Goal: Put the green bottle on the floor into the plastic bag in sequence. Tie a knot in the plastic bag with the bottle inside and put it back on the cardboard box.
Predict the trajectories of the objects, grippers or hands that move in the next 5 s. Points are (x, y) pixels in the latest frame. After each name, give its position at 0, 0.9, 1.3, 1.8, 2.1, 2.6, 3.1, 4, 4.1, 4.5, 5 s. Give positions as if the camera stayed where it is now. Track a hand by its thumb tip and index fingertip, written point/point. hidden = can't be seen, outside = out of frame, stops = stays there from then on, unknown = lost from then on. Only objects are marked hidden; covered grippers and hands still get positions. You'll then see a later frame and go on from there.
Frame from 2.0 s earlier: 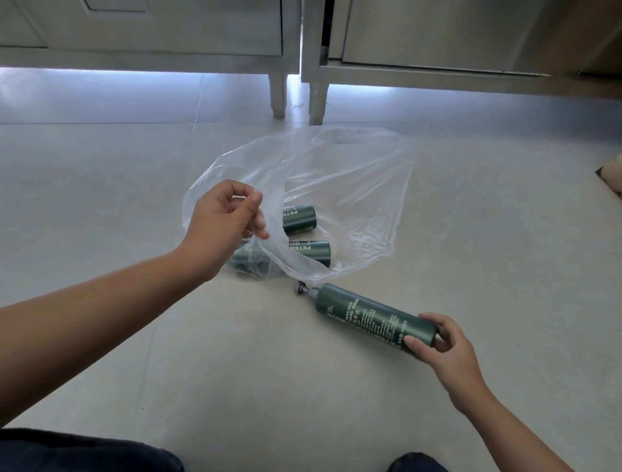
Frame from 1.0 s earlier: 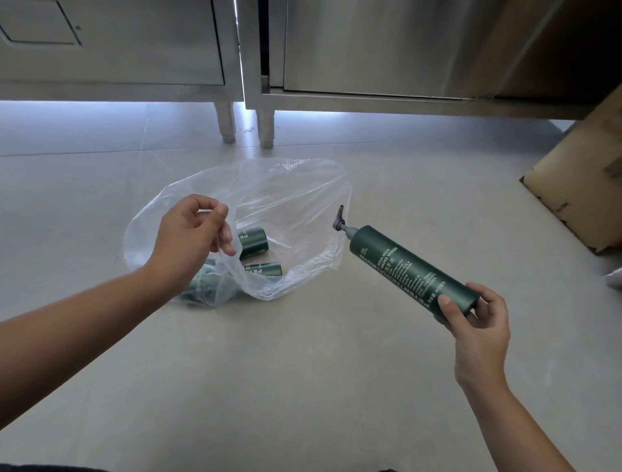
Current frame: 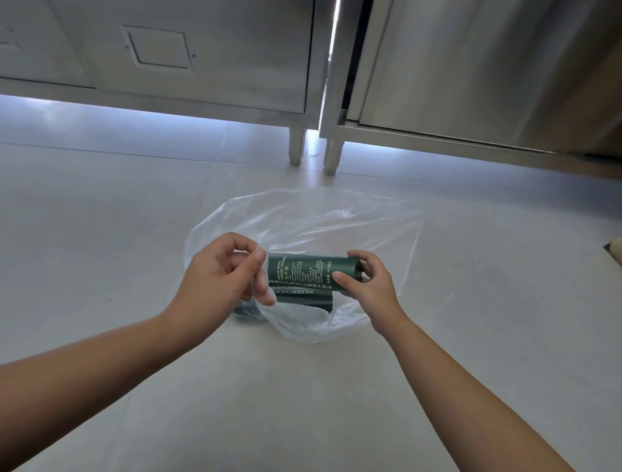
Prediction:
green pump bottle: (306, 271) (293, 270) (293, 270) (288, 265) (307, 218) hidden hidden hidden hidden hidden hidden
translucent plastic bag: (301, 258) (300, 264) (303, 265) (303, 253) (296, 201) (304, 209) (299, 242) (294, 315) (291, 320) stops
left hand: (262, 247)/(261, 260) (267, 243)/(265, 254) (252, 242)/(250, 251) (222, 185)/(221, 193) (190, 39)/(187, 48) (202, 94)/(202, 99) (197, 82)/(203, 99) (309, 199)/(305, 217) (303, 202)/(306, 222) (320, 229)/(323, 238) (333, 237)/(323, 234)
right hand: (332, 274)/(345, 253) (376, 278)/(374, 269) (393, 281)/(410, 276) (401, 246)/(397, 251) (409, 166)/(402, 174) (390, 104)/(387, 117) (428, 124)/(424, 143) (344, 187)/(342, 204) (340, 201)/(338, 216) (335, 228)/(339, 220) (323, 237)/(323, 235)

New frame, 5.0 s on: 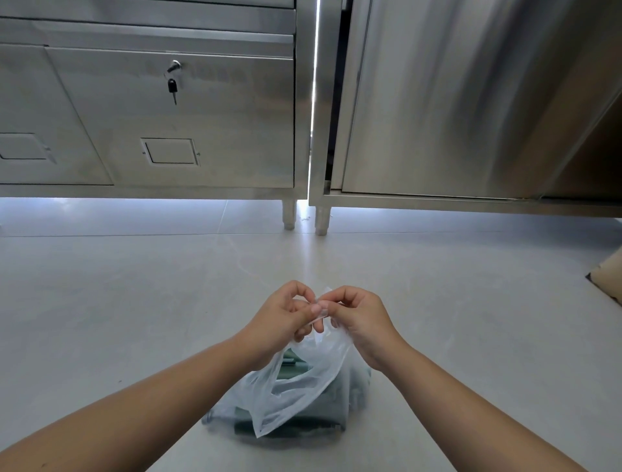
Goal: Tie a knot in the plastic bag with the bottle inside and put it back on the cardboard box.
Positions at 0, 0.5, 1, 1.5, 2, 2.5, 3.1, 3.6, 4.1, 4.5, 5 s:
translucent plastic bag: (294, 384) (296, 386) (296, 389) (298, 387) (298, 386) (299, 387) (298, 387) (298, 381) (295, 375) (299, 371) (303, 372)
left hand: (325, 304)/(316, 302) (314, 301)/(313, 308) (320, 307)/(315, 312) (325, 336)/(320, 335) (326, 327)/(311, 318) (319, 317)/(316, 330) (328, 316)/(327, 321) (301, 301)/(303, 309) (244, 318)/(250, 321) (233, 316)/(237, 321) (263, 301)/(266, 307)
right hand: (317, 305)/(316, 304) (314, 314)/(318, 309) (318, 310)/(326, 316) (341, 311)/(344, 314) (340, 311)/(344, 313) (337, 316)/(343, 318) (337, 315)/(332, 312) (360, 315)/(356, 319) (398, 356)/(393, 356) (408, 353)/(405, 355) (389, 321)/(387, 325)

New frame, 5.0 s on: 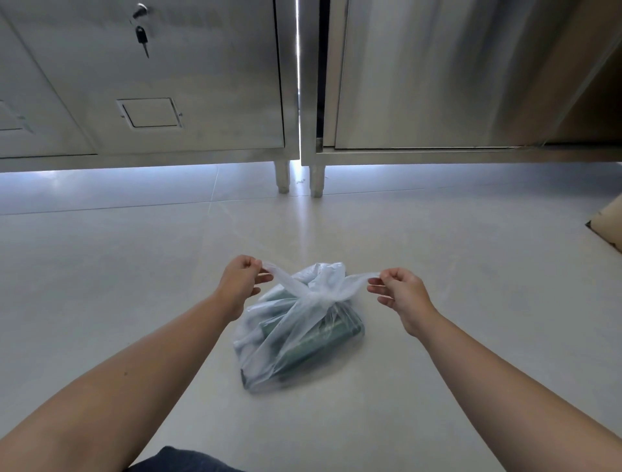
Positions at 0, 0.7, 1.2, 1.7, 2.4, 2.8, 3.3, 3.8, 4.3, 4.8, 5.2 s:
translucent plastic bag: (299, 324) (299, 322) (298, 327) (325, 329) (317, 346) (317, 348) (316, 348) (316, 349) (316, 342) (305, 275) outside
left hand: (257, 260)/(259, 265) (280, 260)/(289, 262) (277, 253)/(285, 263) (273, 265)/(279, 276) (320, 274)/(319, 282) (331, 275)/(331, 281) (331, 274)/(332, 280) (332, 273)/(333, 279) (316, 262)/(320, 264) (262, 246)/(254, 255) (211, 12)/(206, 53)
right hand: (383, 273)/(381, 276) (356, 261)/(349, 262) (364, 263)/(361, 274) (392, 273)/(392, 281) (335, 272)/(333, 278) (333, 277)/(330, 282) (334, 281)/(331, 283) (324, 281)/(326, 282) (342, 268)/(338, 272) (330, 239)/(326, 237) outside

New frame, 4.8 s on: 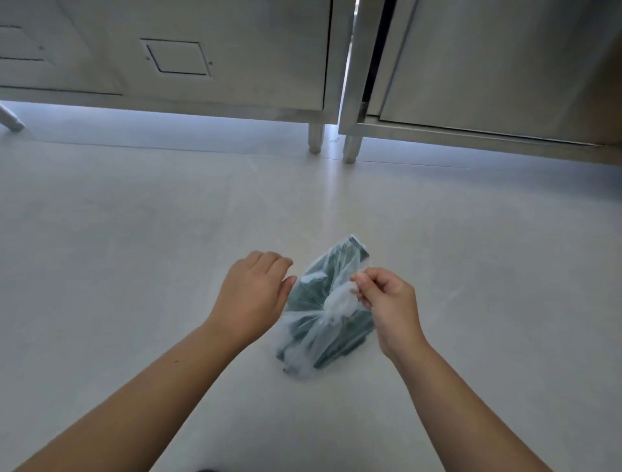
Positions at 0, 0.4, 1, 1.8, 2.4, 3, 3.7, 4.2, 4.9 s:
translucent plastic bag: (326, 311) (410, 135) hidden hidden hidden hidden hidden hidden hidden
left hand: (289, 277)/(281, 273) (269, 186)/(258, 185) unknown
right hand: (354, 275)/(351, 279) (482, 111)/(489, 93) unknown

